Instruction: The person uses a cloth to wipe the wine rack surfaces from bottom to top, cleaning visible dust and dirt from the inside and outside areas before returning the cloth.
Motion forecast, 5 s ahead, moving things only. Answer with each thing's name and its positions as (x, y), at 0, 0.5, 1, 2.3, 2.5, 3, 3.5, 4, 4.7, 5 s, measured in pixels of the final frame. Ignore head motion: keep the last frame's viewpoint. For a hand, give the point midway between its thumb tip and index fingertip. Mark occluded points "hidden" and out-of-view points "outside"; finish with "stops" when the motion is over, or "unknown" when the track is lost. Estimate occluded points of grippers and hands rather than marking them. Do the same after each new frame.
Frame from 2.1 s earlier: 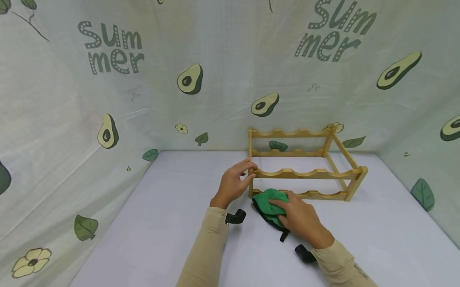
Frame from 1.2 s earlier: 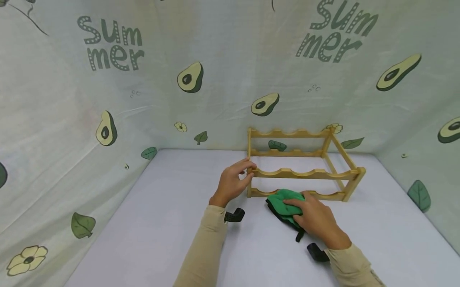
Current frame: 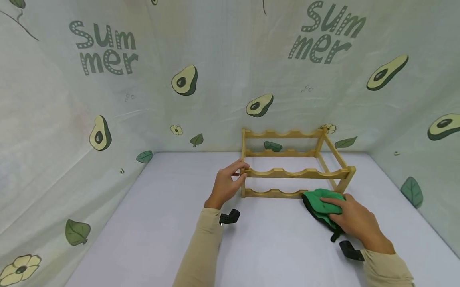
green cloth with black trim: (323, 207) (335, 208) (341, 209) (352, 191) (348, 190) (337, 187) (334, 186) (328, 185) (312, 184) (307, 183)
right hand: (331, 210) (346, 212) (353, 210) (364, 190) (360, 188) (350, 185) (347, 184) (338, 183) (320, 183) (313, 183)

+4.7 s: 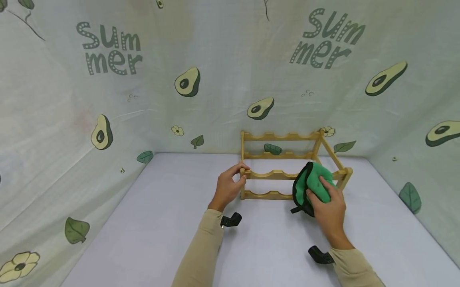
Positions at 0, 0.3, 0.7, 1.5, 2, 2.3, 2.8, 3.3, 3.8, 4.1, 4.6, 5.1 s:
green cloth with black trim: (311, 186) (306, 185) (297, 184) (269, 185) (255, 189) (255, 202) (248, 212) (243, 207) (246, 195) stops
right hand: (319, 185) (312, 185) (300, 186) (271, 188) (256, 192) (258, 203) (253, 212) (248, 206) (250, 191) (250, 189) (247, 184) (247, 184)

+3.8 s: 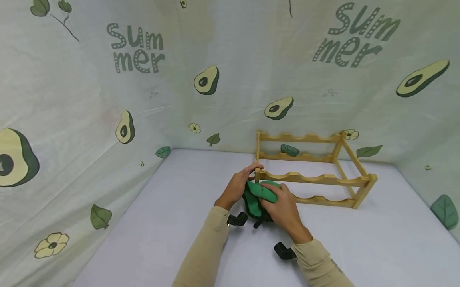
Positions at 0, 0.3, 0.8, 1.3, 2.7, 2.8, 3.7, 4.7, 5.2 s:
green cloth with black trim: (259, 198) (259, 197) (256, 194) (257, 195) (322, 211) (330, 214) (391, 220) (403, 217) (400, 217)
wooden wine rack: (309, 167) (309, 167) (308, 168) (310, 168) (303, 168) (303, 168) (303, 169) (303, 173) (299, 178)
left hand: (259, 168) (258, 169) (259, 169) (260, 171) (250, 164) (251, 164) (339, 182) (374, 201) (355, 218)
right hand: (264, 194) (264, 191) (262, 186) (261, 186) (333, 203) (342, 206) (406, 215) (423, 215) (423, 214)

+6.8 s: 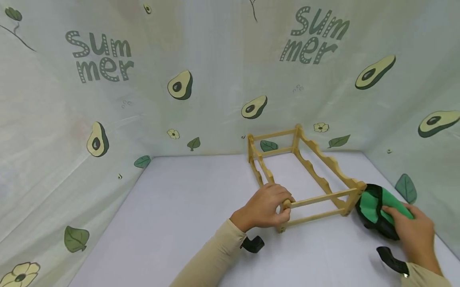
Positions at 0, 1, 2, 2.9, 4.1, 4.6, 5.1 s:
green cloth with black trim: (380, 210) (345, 237) (337, 239) (330, 242) (338, 223) (353, 208) (347, 214)
wooden wine rack: (297, 175) (284, 177) (282, 174) stops
left hand: (293, 209) (259, 197) (256, 194) stops
right hand: (398, 205) (348, 232) (342, 235) (332, 241) (350, 226) (366, 212) (363, 218)

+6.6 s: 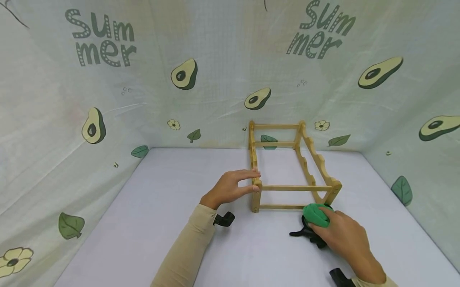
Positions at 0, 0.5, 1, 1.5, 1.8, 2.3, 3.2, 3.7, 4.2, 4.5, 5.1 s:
green cloth with black trim: (316, 220) (290, 218) (264, 219) (261, 214) (260, 210) (260, 208) (296, 196) (326, 195) (333, 196) (348, 196) (371, 194)
left hand: (262, 184) (260, 183) (261, 182) (260, 182) (260, 182) (260, 181) (264, 184) (265, 184) (264, 184) (259, 183) (272, 188)
right hand: (321, 222) (291, 217) (265, 219) (261, 214) (261, 210) (262, 206) (301, 195) (334, 195) (344, 196) (360, 194) (383, 191)

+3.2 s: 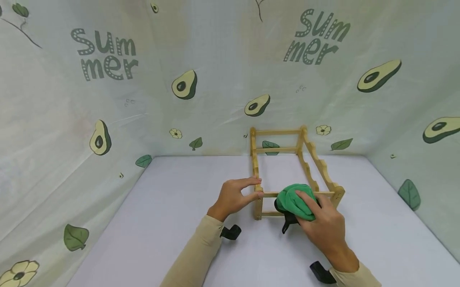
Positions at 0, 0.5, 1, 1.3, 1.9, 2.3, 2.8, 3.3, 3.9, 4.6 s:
green cloth with black trim: (295, 203) (327, 201) (334, 202) (350, 202) (374, 199) (373, 201) (376, 202) (378, 203) (379, 202) (372, 203)
left hand: (264, 190) (265, 190) (264, 190) (259, 189) (272, 194) (307, 196) (344, 202) (341, 203) (327, 219) (295, 216)
right hand: (301, 201) (335, 201) (345, 201) (363, 199) (386, 195) (385, 197) (388, 198) (390, 199) (390, 198) (383, 199)

